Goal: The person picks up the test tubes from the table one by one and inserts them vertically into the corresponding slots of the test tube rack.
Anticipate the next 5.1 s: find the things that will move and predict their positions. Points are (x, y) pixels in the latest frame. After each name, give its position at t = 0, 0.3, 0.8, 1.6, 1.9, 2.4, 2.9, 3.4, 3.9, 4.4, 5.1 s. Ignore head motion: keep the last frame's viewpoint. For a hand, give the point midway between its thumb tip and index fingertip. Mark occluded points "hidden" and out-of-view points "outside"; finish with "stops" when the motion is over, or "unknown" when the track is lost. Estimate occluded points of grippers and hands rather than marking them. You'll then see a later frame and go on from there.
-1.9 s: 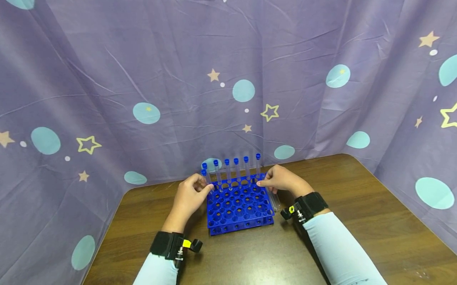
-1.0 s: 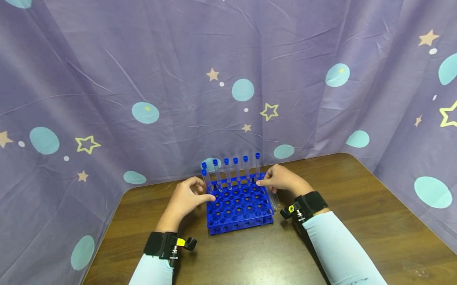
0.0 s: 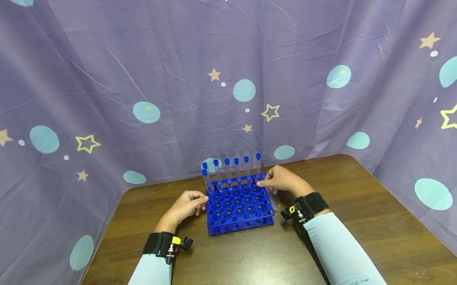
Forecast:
clear test tube with blue cap: (276, 199) (276, 199) (276, 199) (276, 199) (276, 199) (274, 192) (279, 190) (280, 189) (280, 185) (278, 161) (235, 164)
right hand: (258, 187) (258, 187) (259, 187) (262, 183) (267, 180) (267, 182) (272, 185) (271, 186) (271, 179) (270, 153) (230, 159)

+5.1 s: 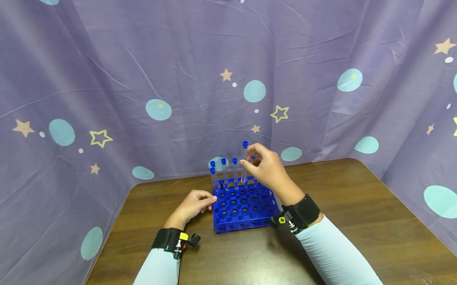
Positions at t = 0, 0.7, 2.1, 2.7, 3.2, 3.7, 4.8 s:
clear test tube with blue cap: (244, 163) (226, 175) (226, 184) stops
right hand: (239, 159) (219, 173) (221, 183) (245, 167) (270, 153) (271, 177) (271, 186)

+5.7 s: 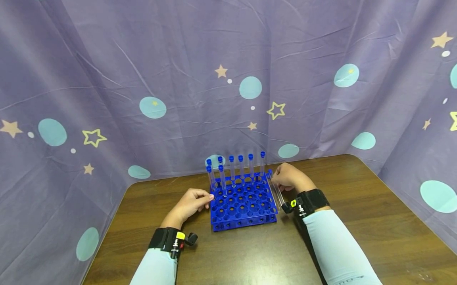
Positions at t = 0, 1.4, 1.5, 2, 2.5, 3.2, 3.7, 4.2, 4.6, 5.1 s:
clear test tube with blue cap: (277, 189) (277, 172) (277, 170) (277, 162) (279, 154) (253, 152) (235, 171) (233, 179) stops
right hand: (268, 183) (271, 164) (272, 163) (274, 157) (276, 148) (249, 148) (230, 168) (226, 177) stops

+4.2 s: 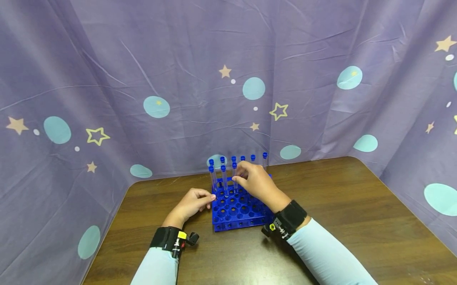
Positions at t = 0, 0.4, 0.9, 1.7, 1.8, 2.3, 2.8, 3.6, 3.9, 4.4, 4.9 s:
right hand: (228, 177) (229, 179) (229, 180) (249, 168) (253, 164) (272, 158) (270, 174) (267, 184) (267, 184) (268, 184) (271, 183)

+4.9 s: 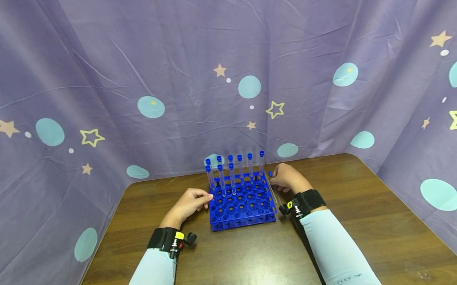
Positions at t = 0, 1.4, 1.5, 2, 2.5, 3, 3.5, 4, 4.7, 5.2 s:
clear test tube with blue cap: (276, 190) (279, 179) (280, 176) (279, 155) (279, 146) (270, 146) (253, 157) (244, 167) (243, 171) (242, 175)
right hand: (268, 181) (271, 168) (271, 164) (274, 142) (277, 133) (267, 135) (249, 146) (238, 156) (235, 163) (236, 169)

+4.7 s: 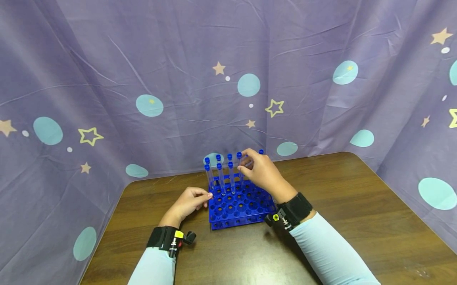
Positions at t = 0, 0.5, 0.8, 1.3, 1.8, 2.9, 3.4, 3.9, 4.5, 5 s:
right hand: (234, 162) (235, 168) (236, 172) (236, 173) (237, 174) (260, 165) (269, 165) (266, 176) (267, 180) (269, 183)

